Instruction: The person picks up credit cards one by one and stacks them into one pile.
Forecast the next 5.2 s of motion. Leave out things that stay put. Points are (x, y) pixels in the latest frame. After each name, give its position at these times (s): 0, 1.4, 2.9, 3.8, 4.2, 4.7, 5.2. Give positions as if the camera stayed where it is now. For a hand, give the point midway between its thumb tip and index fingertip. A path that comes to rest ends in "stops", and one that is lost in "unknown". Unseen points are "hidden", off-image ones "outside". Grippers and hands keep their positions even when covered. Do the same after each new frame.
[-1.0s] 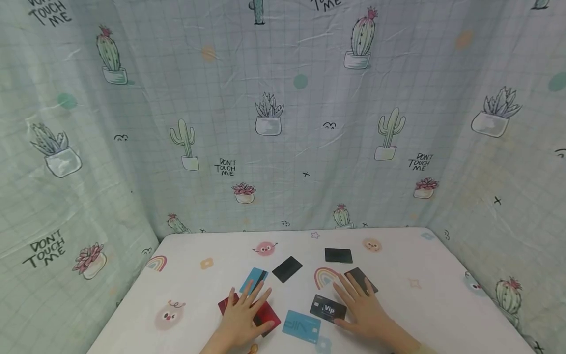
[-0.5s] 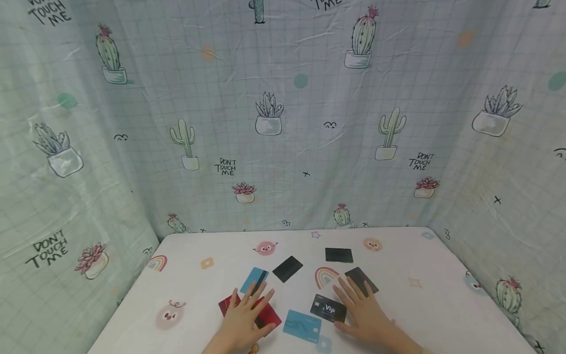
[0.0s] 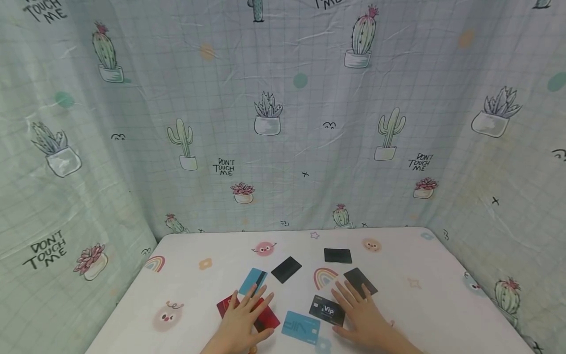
left hand: (272, 313) (286, 322) (290, 328) stops
right hand: (330, 310) (325, 321) (309, 328) (308, 333) stops

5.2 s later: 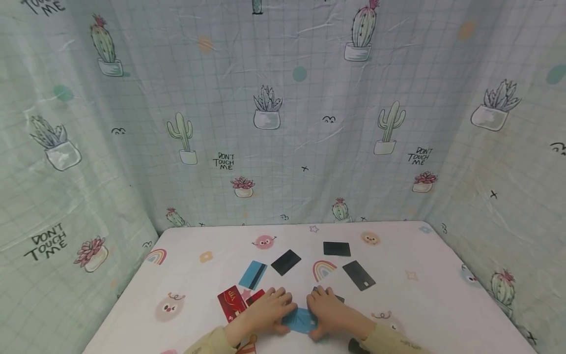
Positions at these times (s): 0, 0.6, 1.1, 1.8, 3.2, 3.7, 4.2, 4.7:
light blue card with chip: (301, 321) (301, 321) (301, 320) (302, 318) (303, 301) (303, 293) (304, 287) (305, 282)
left hand: (293, 321) (294, 322) (295, 322) (295, 322) (293, 309) (294, 300) (295, 293) (296, 288)
right hand: (307, 325) (308, 325) (308, 327) (309, 324) (309, 303) (311, 295) (311, 288) (311, 284)

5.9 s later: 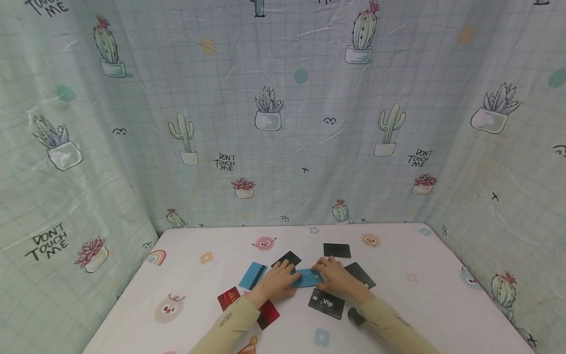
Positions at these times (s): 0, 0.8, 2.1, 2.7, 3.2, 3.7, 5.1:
left hand: (298, 284) (298, 282) (298, 282) (300, 286) (302, 293) (310, 303) (320, 307)
right hand: (312, 280) (313, 280) (313, 279) (316, 278) (319, 286) (323, 287) (330, 309)

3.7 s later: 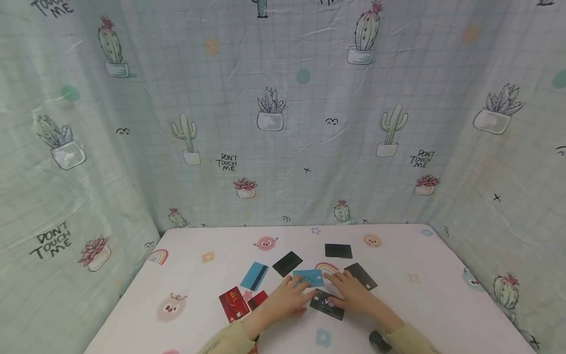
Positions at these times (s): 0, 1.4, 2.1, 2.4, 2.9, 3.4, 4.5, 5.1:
left hand: (311, 303) (321, 307) stops
right hand: (324, 287) (332, 309) stops

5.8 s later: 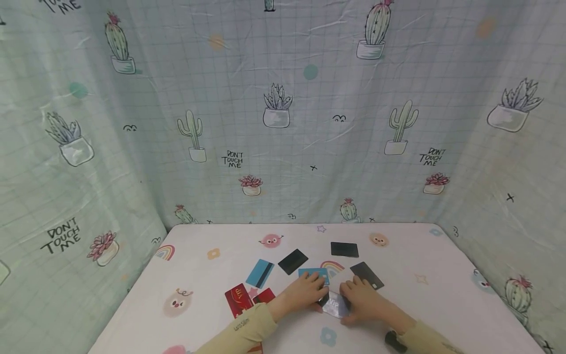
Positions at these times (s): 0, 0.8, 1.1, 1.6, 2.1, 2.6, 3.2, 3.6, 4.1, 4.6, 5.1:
black VIP card: (333, 304) (333, 304) (333, 303) (334, 302) (333, 301) (332, 301) (329, 299) (327, 294) (322, 289) (319, 283) (317, 280)
left hand: (324, 303) (325, 303) (325, 303) (325, 302) (323, 302) (321, 303) (318, 303) (315, 300) (310, 293) (307, 288) (305, 283)
right hand: (339, 311) (339, 310) (341, 309) (342, 307) (341, 306) (339, 306) (337, 303) (336, 298) (332, 292) (328, 285) (326, 281)

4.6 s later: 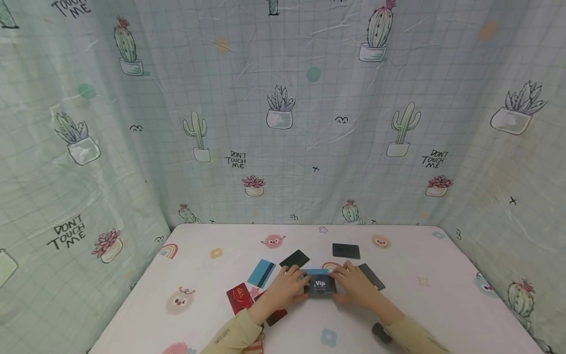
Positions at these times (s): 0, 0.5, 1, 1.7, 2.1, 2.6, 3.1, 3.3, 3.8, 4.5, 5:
left hand: (308, 288) (306, 284) (304, 281) (304, 280) stops
right hand: (329, 286) (327, 282) (325, 279) (324, 278) (323, 278) (324, 279) (323, 279) (323, 279) (324, 279) (323, 278) (322, 273)

